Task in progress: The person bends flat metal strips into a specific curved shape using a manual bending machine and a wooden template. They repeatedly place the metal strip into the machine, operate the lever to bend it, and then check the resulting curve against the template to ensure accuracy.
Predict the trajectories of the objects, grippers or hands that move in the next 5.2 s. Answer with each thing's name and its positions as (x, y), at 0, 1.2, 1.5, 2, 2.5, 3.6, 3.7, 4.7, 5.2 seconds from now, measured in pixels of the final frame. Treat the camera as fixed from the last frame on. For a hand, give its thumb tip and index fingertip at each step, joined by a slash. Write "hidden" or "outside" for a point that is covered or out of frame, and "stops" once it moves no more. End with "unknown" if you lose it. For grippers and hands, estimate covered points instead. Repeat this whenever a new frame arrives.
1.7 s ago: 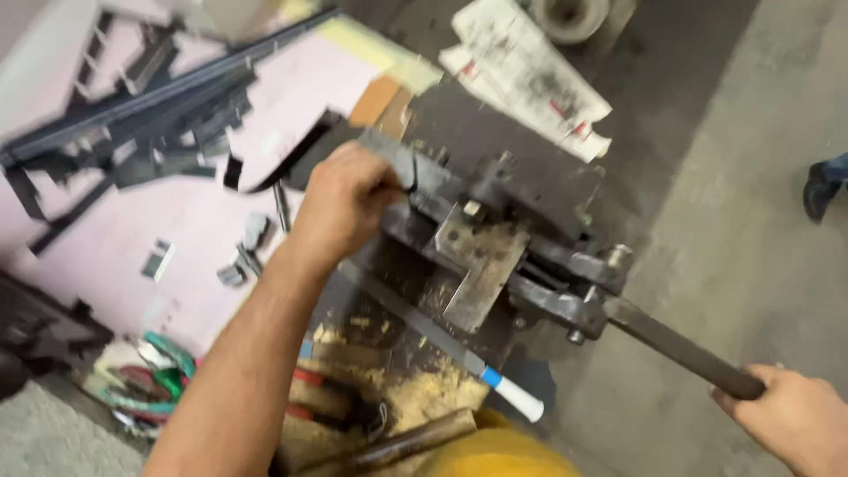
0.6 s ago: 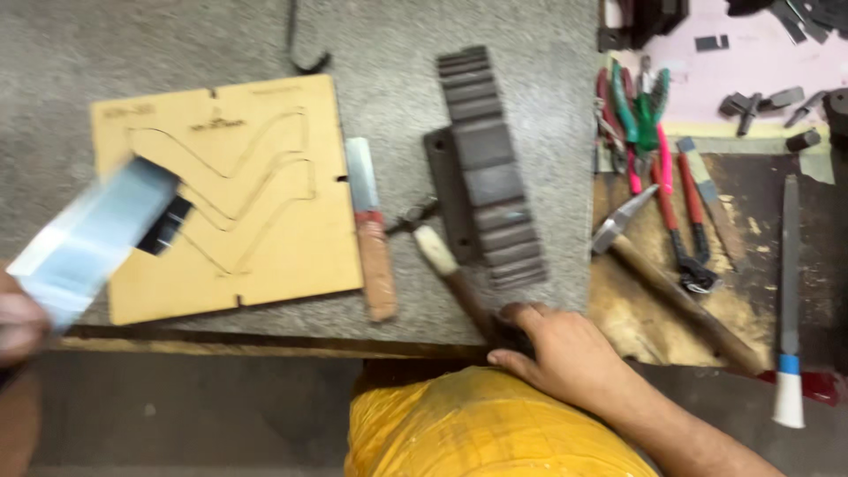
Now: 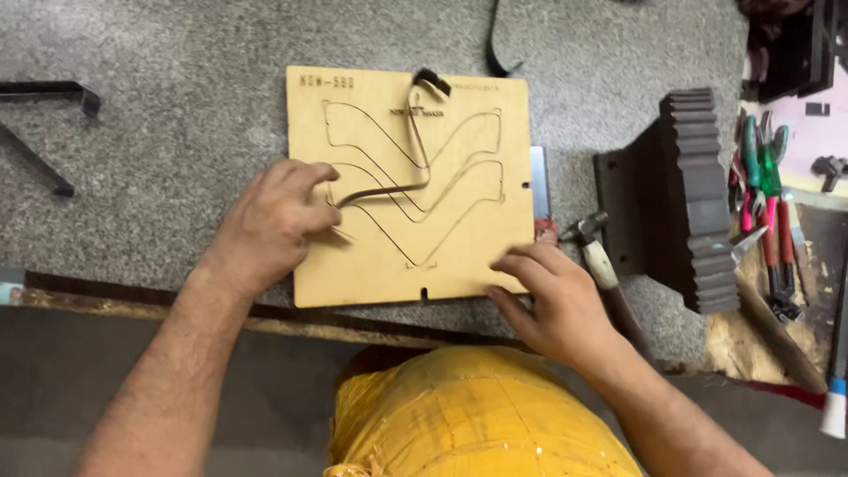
wavy curved steel strip: (424, 183) (400, 210) (403, 205) (398, 208) (400, 210) (403, 212) stops
left hand: (332, 237)/(333, 227) (325, 150)/(322, 138) (325, 144)/(323, 136) (321, 157)/(320, 140) (323, 164)/(324, 150) (319, 161)/(324, 153) (321, 161)/(324, 154) (329, 194)/(323, 159) (330, 199)/(328, 161)
right hand: (496, 293)/(498, 267) (422, 208)/(407, 198) (422, 206)/(408, 196) (425, 212)/(405, 200) (432, 220)/(403, 202) (432, 218)/(402, 205) (434, 218)/(403, 206) (440, 223)/(411, 209) (442, 223)/(413, 210)

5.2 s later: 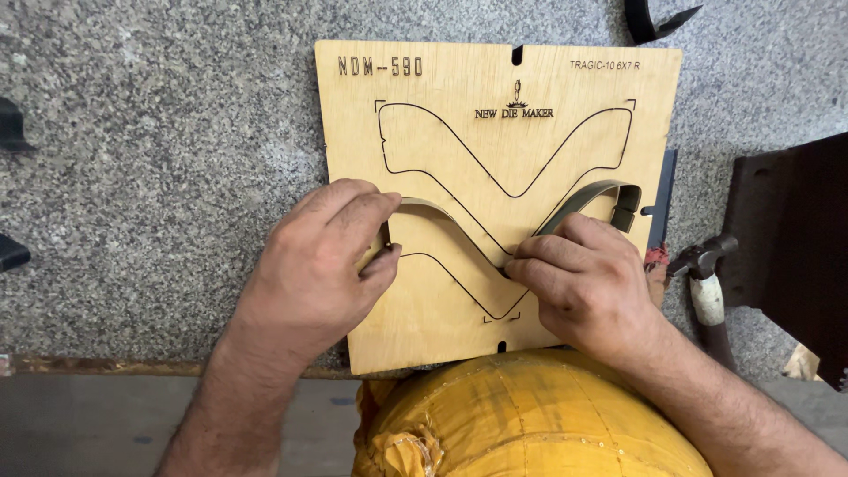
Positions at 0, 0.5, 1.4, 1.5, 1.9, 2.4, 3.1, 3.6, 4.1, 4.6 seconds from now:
wavy curved steel strip: (505, 270) (504, 270) (501, 266) (501, 264) (485, 250) (484, 254) (460, 120) outside stops
V-shaped steel strip with hooked ends: hidden hidden hidden hidden hidden hidden outside outside outside (535, 185)
left hand: (397, 256)/(395, 200) (397, 259)/(394, 201) (387, 269)/(393, 186) (390, 269)/(395, 184) (404, 230)/(406, 184) (392, 221)/(406, 199) (274, 132)/(280, 91) outside outside (430, 174)/(453, 164)
right hand: (547, 279)/(511, 264) (548, 280)/(513, 264) (563, 287)/(564, 253) (613, 272)/(641, 228) (621, 230)/(632, 199) (623, 230)/(631, 205) (589, 265)/(594, 236) (581, 255)/(591, 228) (583, 263)/(592, 241) (595, 259)/(602, 243)

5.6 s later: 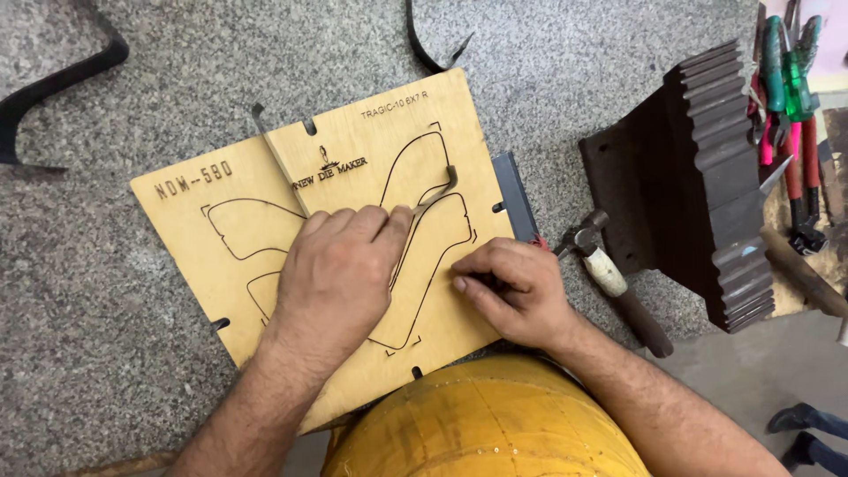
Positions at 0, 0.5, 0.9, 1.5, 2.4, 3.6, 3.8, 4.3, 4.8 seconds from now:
V-shaped steel strip with hooked ends: (318, 232) (303, 207) (308, 217) (310, 231) (308, 225) outside outside outside outside
long steel bending machine lever: hidden hidden hidden hidden hidden outside outside (782, 366) (762, 379)
left hand: (382, 249)/(402, 209) (404, 225)/(420, 188) (409, 236)/(420, 190) (415, 241)/(420, 193) (410, 242)/(421, 194) outside outside (811, 152)/(827, 150) (806, 157)/(819, 160)
right hand: (462, 280)/(460, 271) (461, 278)/(456, 269) (463, 287)/(457, 274) (469, 292)/(462, 276) (469, 284)/(464, 269) outside (819, 370)/outside (789, 391)/(798, 408) (779, 398)/(774, 407)

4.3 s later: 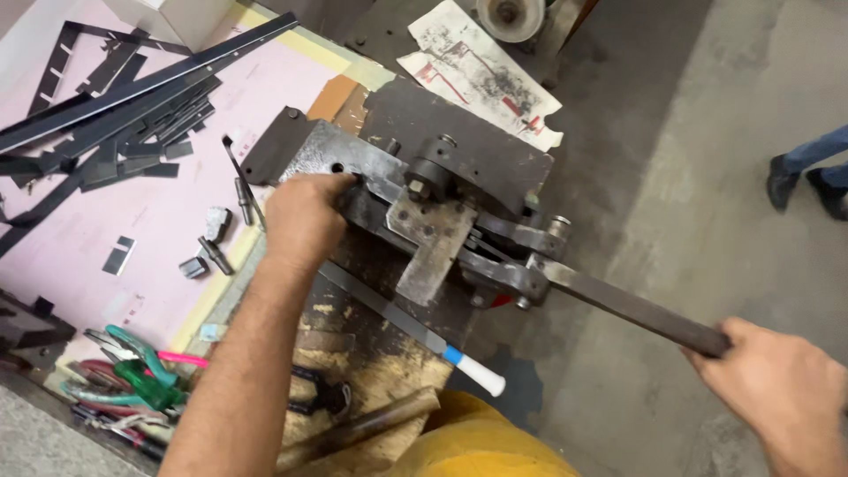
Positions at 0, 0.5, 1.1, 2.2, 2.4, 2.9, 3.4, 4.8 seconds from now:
V-shaped steel strip with hooked ends: (252, 199) (274, 175) (271, 185) outside outside outside outside outside
long steel bending machine lever: (656, 319) (666, 333) (653, 333) hidden hidden hidden hidden hidden
left hand: (332, 209)/(354, 180) (347, 203)/(370, 183) (348, 196)/(369, 173) outside outside outside outside outside
right hand: (681, 352)/(722, 358) (690, 359)/(709, 364) (660, 354)/(670, 345) outside outside outside outside outside

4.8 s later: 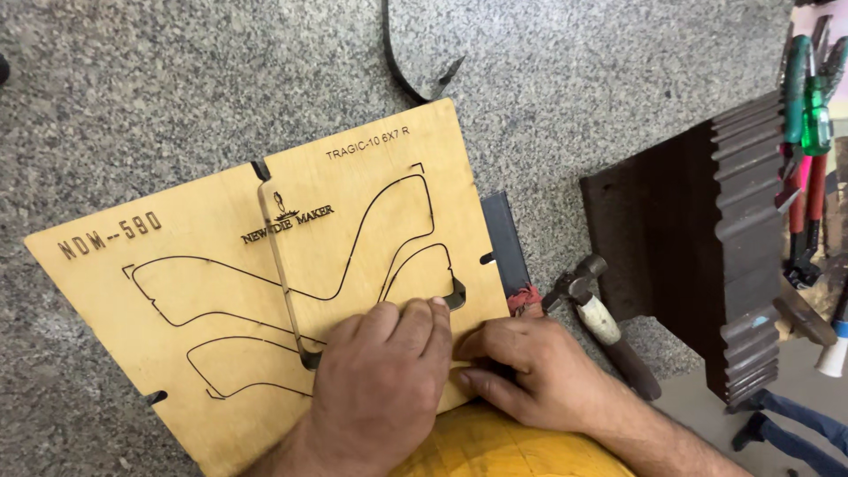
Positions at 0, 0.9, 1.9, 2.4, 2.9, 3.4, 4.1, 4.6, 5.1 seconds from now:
V-shaped steel strip with hooked ends: (307, 358) (312, 361) (488, 350) (630, 342) (823, 267) outside outside outside outside
cross-peen hammer with wooden handle: (804, 314) (804, 314) (804, 314) (804, 314) (723, 282) (816, 418) outside (841, 450) (817, 419)
left hand: (439, 353)/(441, 303) (440, 352)/(444, 302) (507, 464)/(502, 437) (644, 407)/(627, 374) (780, 336)/(761, 316) (787, 296)/(778, 284) (801, 296)/(790, 287) stops
right hand: (466, 381)/(469, 361) (469, 380)/(470, 357) outside (784, 357)/(829, 330) (742, 333)/(765, 323) outside outside outside (766, 476)/(824, 429)

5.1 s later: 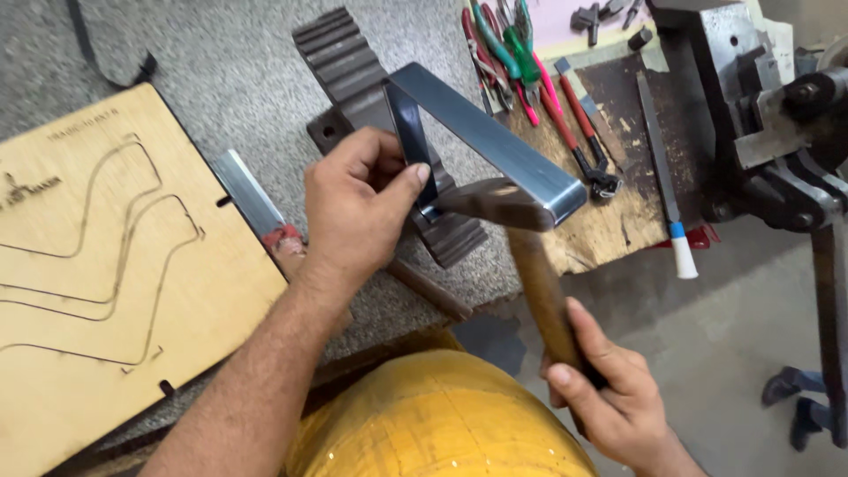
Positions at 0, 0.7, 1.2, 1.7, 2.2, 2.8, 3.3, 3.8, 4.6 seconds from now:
V-shaped steel strip with hooked ends: (408, 80) (60, 337) (63, 296) (55, 283) (56, 283) (69, 274) (63, 278) (62, 285) (23, 413)
cross-peen hammer with wooden handle: (538, 285) (491, 251) stops
left hand: (422, 167)/(409, 162) (186, 359)/(165, 342) (165, 274)/(185, 257) (157, 275)/(171, 246) (157, 267)/(170, 248) (138, 290)/(166, 250) (145, 292)/(181, 253) (148, 298)/(180, 253) (8, 300)/(59, 273)
right hand: (557, 371)/(572, 302) (572, 246)/(586, 227) (232, 307)/(228, 293) (243, 279)/(241, 266) (221, 241)/(191, 231) (234, 242)/(202, 238) (223, 249)/(194, 241) (196, 254)/(191, 237) (243, 300)/(217, 289)

